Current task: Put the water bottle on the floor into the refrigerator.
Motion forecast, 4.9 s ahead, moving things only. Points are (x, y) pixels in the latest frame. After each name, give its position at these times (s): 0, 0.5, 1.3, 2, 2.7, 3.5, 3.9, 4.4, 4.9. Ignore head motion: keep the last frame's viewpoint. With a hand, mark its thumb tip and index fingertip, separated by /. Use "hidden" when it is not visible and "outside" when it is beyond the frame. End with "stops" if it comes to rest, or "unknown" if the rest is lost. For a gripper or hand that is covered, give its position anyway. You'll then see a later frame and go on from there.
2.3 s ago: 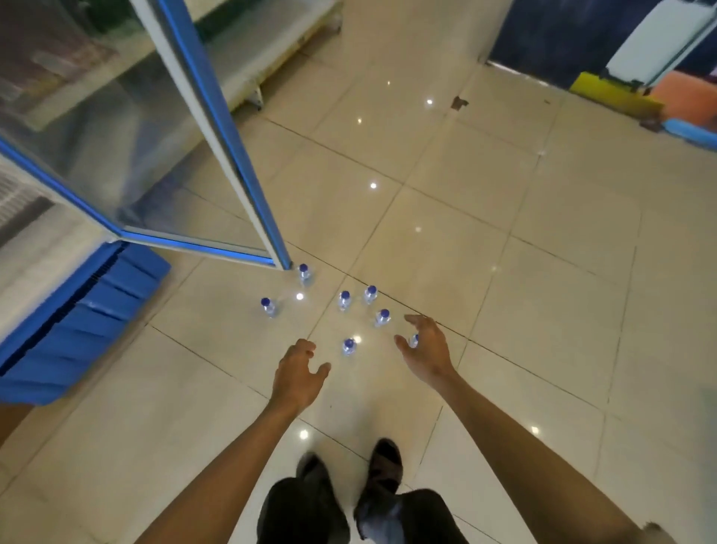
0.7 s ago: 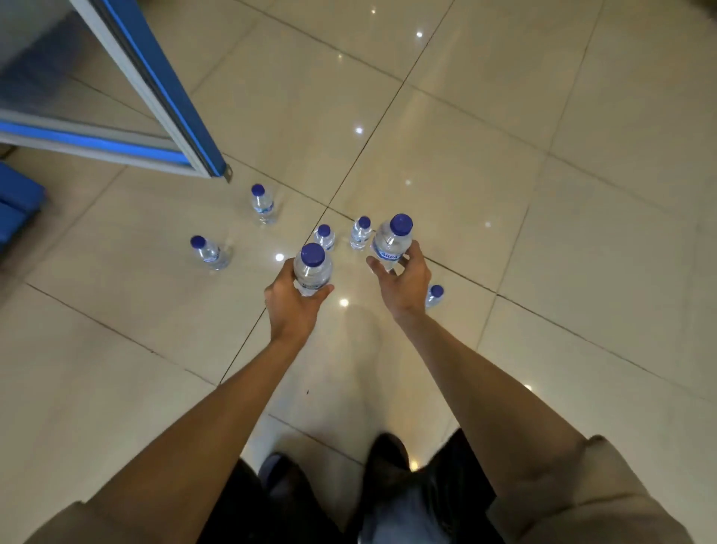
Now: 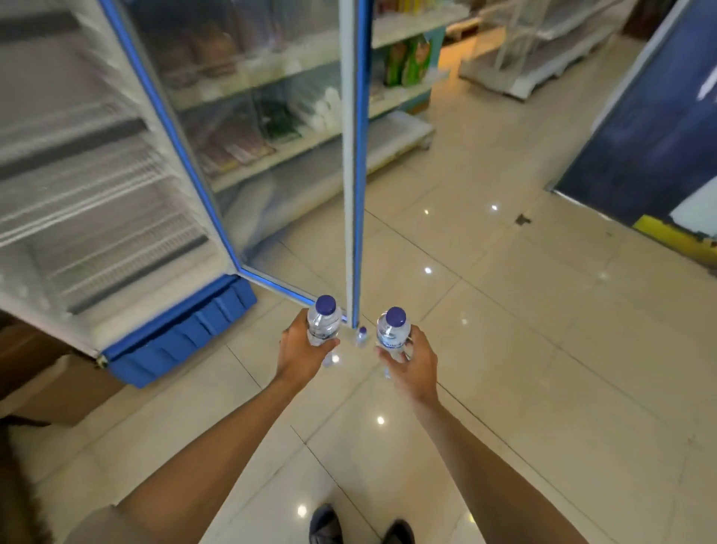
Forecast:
small water bottle with blue cap: (324, 322) (143, 249) outside outside outside outside outside outside outside
small water bottle with blue cap: (392, 333) (225, 233) outside outside outside outside stops
left hand: (339, 342)/(323, 318) (176, 268)/(149, 243) outside outside outside outside outside outside outside
right hand: (378, 351)/(396, 330) (220, 261)/(236, 237) (41, 14)/outside outside outside outside outside outside outside

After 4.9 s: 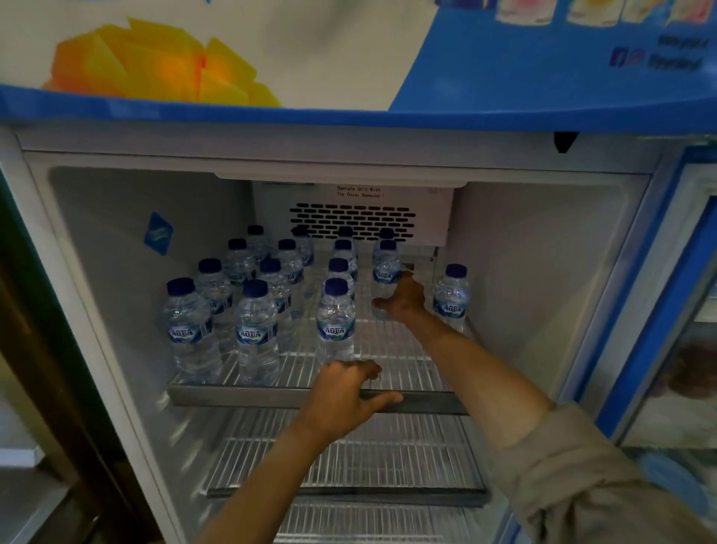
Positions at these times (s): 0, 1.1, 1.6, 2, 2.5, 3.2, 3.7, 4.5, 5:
small water bottle with blue cap: (450, 301) (444, 302) (387, 294) (390, 296) (392, 298) (391, 298) (391, 319) stops
left hand: (402, 393)/(381, 367) (401, 392)/(384, 388) (400, 392)/(382, 391) (401, 392)/(383, 389) (399, 392)/(381, 395) (397, 391)/(379, 394) (374, 428)/(377, 397) unknown
right hand: (371, 301)/(398, 280) (421, 311)/(448, 304) (364, 307)/(388, 298) (369, 320)/(392, 302) (372, 330)/(394, 312) (370, 330)/(395, 310) (416, 345)/(444, 325) outside unknown

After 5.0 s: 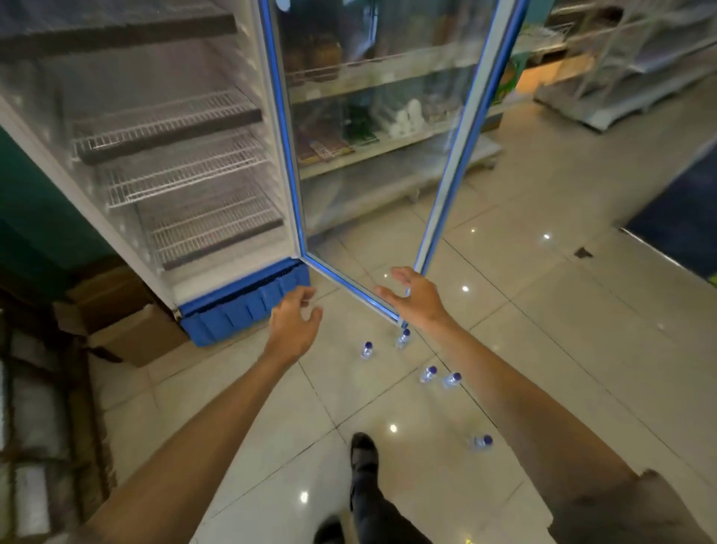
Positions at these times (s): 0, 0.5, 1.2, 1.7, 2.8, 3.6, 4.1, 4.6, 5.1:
small water bottle with blue cap: (428, 375) (428, 375) (428, 375) (429, 373) (461, 334) (316, 200) (153, 83) outside outside
small water bottle with blue cap: (451, 380) (451, 380) (451, 380) (452, 379) (510, 346) (388, 208) (258, 78) outside outside
left hand: (321, 306)/(315, 292) (401, 346)/(396, 334) (425, 377)/(423, 369) (433, 387)/(425, 364) (471, 347)/(464, 327) (343, 207)/(314, 192) (189, 85)/(149, 74) outside outside
right hand: (376, 290)/(389, 273) (462, 344)/(470, 332) (458, 380)/(467, 374) (443, 383)/(459, 375) (495, 353)/(513, 342) (374, 223)/(390, 197) (240, 93)/(255, 62) outside outside

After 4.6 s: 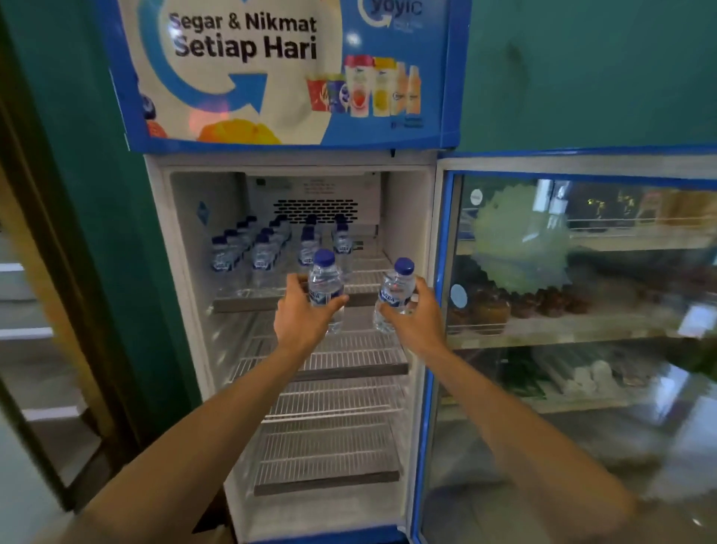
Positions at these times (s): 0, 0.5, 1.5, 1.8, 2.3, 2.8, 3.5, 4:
small water bottle with blue cap: (325, 289) (337, 246) (347, 256) stops
small water bottle with blue cap: (394, 294) (385, 249) (378, 248) (378, 249) (375, 249) (371, 233) stops
left hand: (348, 297)/(312, 284) (352, 258)/(330, 245) (358, 276)/(339, 259) (357, 280)/(335, 266) (362, 279)/(337, 266) (360, 287)/(340, 263) stops
right hand: (380, 307)/(397, 285) (371, 257)/(389, 238) (370, 261)/(383, 250) (365, 266)/(386, 256) (362, 267)/(382, 256) (362, 250)/(377, 240) stops

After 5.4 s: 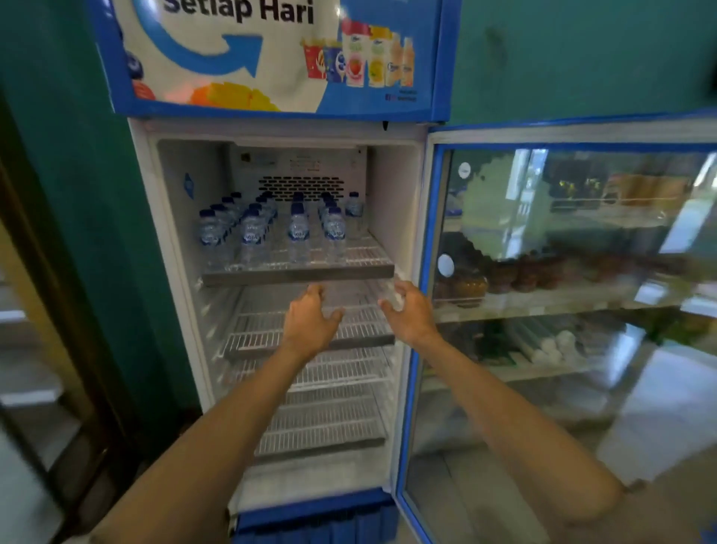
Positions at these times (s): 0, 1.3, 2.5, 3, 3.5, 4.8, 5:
small water bottle with blue cap: hidden outside outside outside outside (315, 299) (319, 260)
small water bottle with blue cap: hidden outside outside outside outside (419, 292) (399, 248)
left hand: (342, 310)/(323, 294) outside outside outside outside (334, 304)/(304, 288) (336, 266)/(310, 255)
right hand: (380, 300)/(394, 286) outside outside outside outside (385, 303)/(409, 281) (378, 263)/(398, 244)

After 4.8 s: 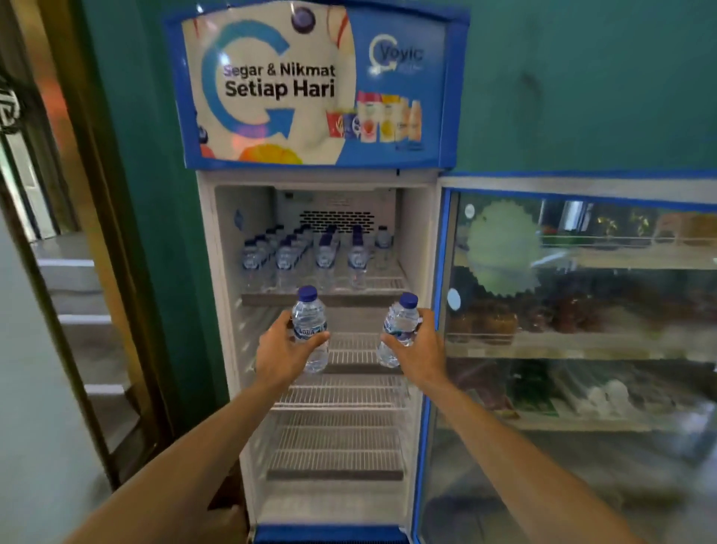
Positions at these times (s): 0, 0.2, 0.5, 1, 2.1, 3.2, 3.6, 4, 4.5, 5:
small water bottle with blue cap: (310, 328) (324, 293) (336, 280) (348, 273) (349, 272) (349, 273) (346, 276) (359, 271) (378, 266) (384, 260)
small water bottle with blue cap: (399, 329) (392, 282) (375, 258) (378, 245) (380, 242) (377, 239) stops
left hand: (330, 333)/(308, 318) (340, 300)/(321, 288) (352, 286)/(337, 278) (361, 280)/(351, 273) (361, 278)/(350, 270) (361, 282)/(349, 275) (359, 285)/(348, 280) (372, 277)/(362, 269) (392, 272)/(380, 266) (399, 263)/(387, 257)
right hand: (381, 337)/(406, 317) (383, 299)/(404, 282) (376, 275)/(396, 260) (380, 264)/(397, 253) (376, 264)/(392, 258) (372, 262)/(389, 256) (370, 265)/(391, 258) (392, 252)/(402, 246) (388, 225)/(385, 231) (381, 249)/(388, 244)

